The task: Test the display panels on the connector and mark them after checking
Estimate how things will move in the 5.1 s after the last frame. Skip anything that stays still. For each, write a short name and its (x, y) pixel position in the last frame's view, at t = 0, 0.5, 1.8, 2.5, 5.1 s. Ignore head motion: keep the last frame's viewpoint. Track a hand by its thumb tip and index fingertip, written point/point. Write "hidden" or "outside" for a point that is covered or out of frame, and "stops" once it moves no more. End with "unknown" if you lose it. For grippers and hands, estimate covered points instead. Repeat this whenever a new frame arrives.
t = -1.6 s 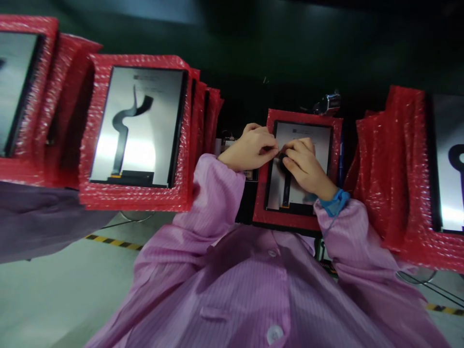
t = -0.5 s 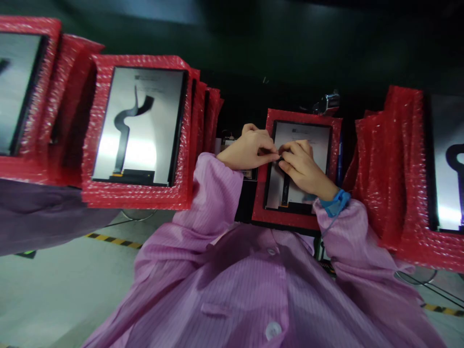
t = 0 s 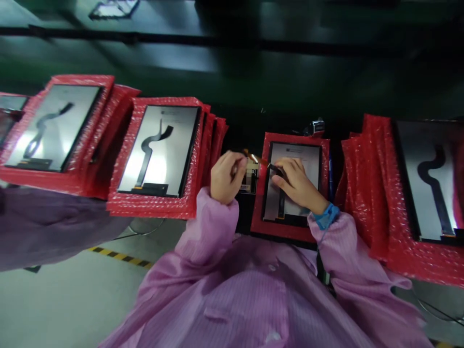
display panel with black ribbon cable: (293, 184) (293, 184) (262, 186) (240, 169) hidden
left hand: (245, 161)/(248, 163) (248, 190)/(254, 178) (237, 169)/(258, 162) (218, 166)/(227, 163) unknown
right hand: (272, 177)/(271, 169) (275, 178)/(273, 161) (275, 244)/(284, 201) (262, 200)/(275, 177) (337, 111)/(329, 124)

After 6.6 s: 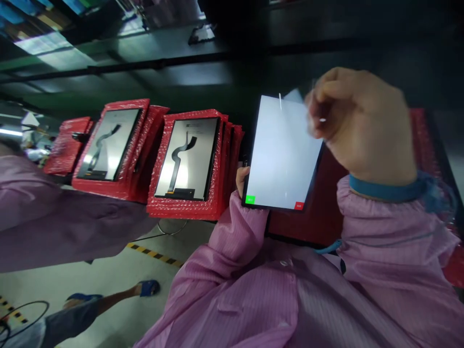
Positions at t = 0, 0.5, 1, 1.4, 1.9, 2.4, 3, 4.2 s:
display panel with black ribbon cable: (284, 155) (283, 153) (282, 152) (283, 153) (289, 172) (305, 177) (308, 180) hidden
clear protective film: (294, 140) (291, 160) (329, 181) (314, 155) hidden hidden hidden hidden
right hand: (319, 90)/(324, 106) (322, 130)/(305, 126) (363, 128)/(366, 133) (335, 116)/(337, 117) (291, 107)/(297, 96) (317, 118)/(317, 111) (326, 117)/(323, 111) unknown

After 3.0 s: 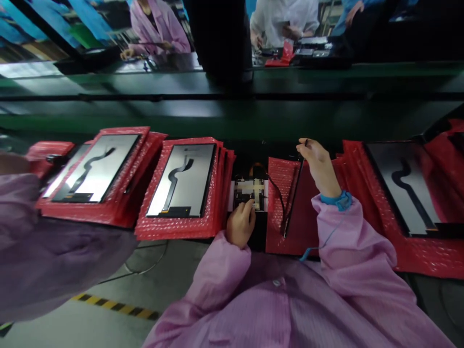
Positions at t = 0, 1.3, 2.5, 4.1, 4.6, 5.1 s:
display panel with black ribbon cable: (293, 193) hidden (296, 200) (296, 197) (289, 200) (241, 191)
red bubble wrap sleeve: (295, 207) (295, 207) (295, 207) (295, 202) (290, 200) (238, 194)
orange flex connector cable: (257, 169) (257, 169) (271, 184) (252, 162) stops
left hand: (252, 209)/(255, 201) (270, 221)/(274, 204) (269, 182)/(268, 189) (287, 233)/(275, 201) (260, 216)/(253, 202) unknown

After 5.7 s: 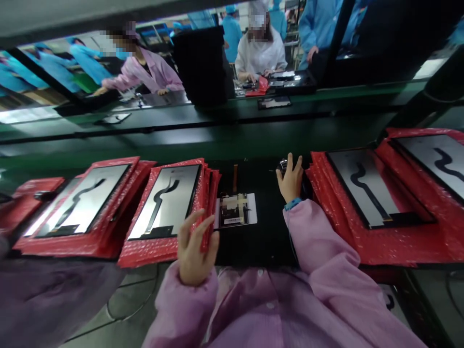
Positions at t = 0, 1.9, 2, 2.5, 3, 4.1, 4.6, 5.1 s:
blue pen: hidden (322, 237) (323, 230) (317, 219) (316, 214) (340, 261) (328, 278) (322, 253)
blue pen cap: hidden hidden hidden hidden hidden (294, 255) (289, 280) (256, 232)
left hand: (215, 230)/(215, 216) (273, 224)/(263, 205) (272, 226)/(262, 210) (276, 242)/(273, 223) (272, 240)/(269, 224) (287, 271)/(280, 243) (291, 280)/(279, 299) (255, 235)/(259, 236)
right hand: (281, 171)/(288, 156) (315, 233)/(311, 228) (313, 231)/(311, 224) (311, 227)/(316, 221) (306, 218)/(308, 215) (317, 243)/(302, 250) (303, 259)/(297, 278) (294, 235)/(292, 237)

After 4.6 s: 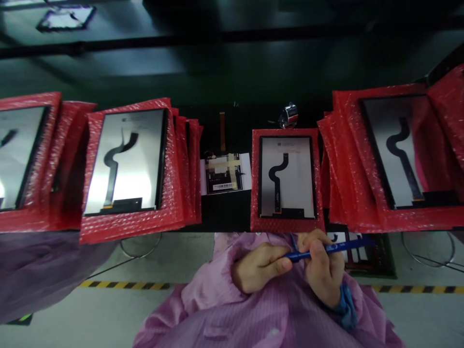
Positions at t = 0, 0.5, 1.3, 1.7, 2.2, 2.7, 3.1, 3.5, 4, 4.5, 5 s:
blue pen: (332, 248) (326, 222) (313, 214) (381, 208) outside outside (345, 214) (314, 211) (316, 170) (308, 161) (308, 161)
blue pen cap: (292, 257) (251, 203) (256, 197) (261, 199) (263, 198) (263, 202) (295, 226) (285, 230) (312, 158) (300, 151) (300, 151)
left hand: (297, 262)/(279, 271) (253, 207)/(256, 204) (258, 201)/(260, 196) (258, 202)/(258, 201) (257, 201)/(254, 205) (258, 206)/(258, 203) (286, 230)/(287, 225) (285, 231)/(280, 236) (274, 212)/(264, 188) (262, 210)/(264, 197) (250, 191)/(254, 185)
right hand: (312, 237)/(301, 254) (299, 206)/(296, 206) (291, 203)/(297, 216) unknown

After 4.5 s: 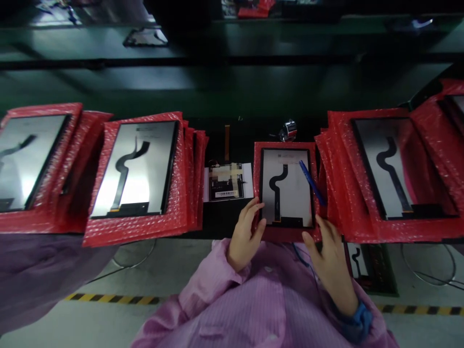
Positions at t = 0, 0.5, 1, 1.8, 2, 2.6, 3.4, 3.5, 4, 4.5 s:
orange flex connector cable: (227, 142) (227, 142) (225, 134) (229, 138) (234, 140) (253, 159) (258, 168) stops
left hand: (262, 218)/(264, 205) (251, 199)/(255, 194) (228, 154)/(224, 138) (232, 135)/(240, 143) (236, 138)/(241, 143) (250, 158)/(250, 166) (253, 169)/(254, 176) (253, 169)/(253, 177) (254, 170)/(253, 176) (259, 170)/(254, 175)
right hand: (304, 233)/(314, 214) (297, 209)/(300, 195) (277, 176)/(286, 156) (264, 195)/(266, 160) (263, 192)/(263, 163) (274, 163)/(268, 179) (258, 169)/(262, 176) (258, 169)/(262, 176) (257, 170)/(261, 177) (253, 175)/(260, 178)

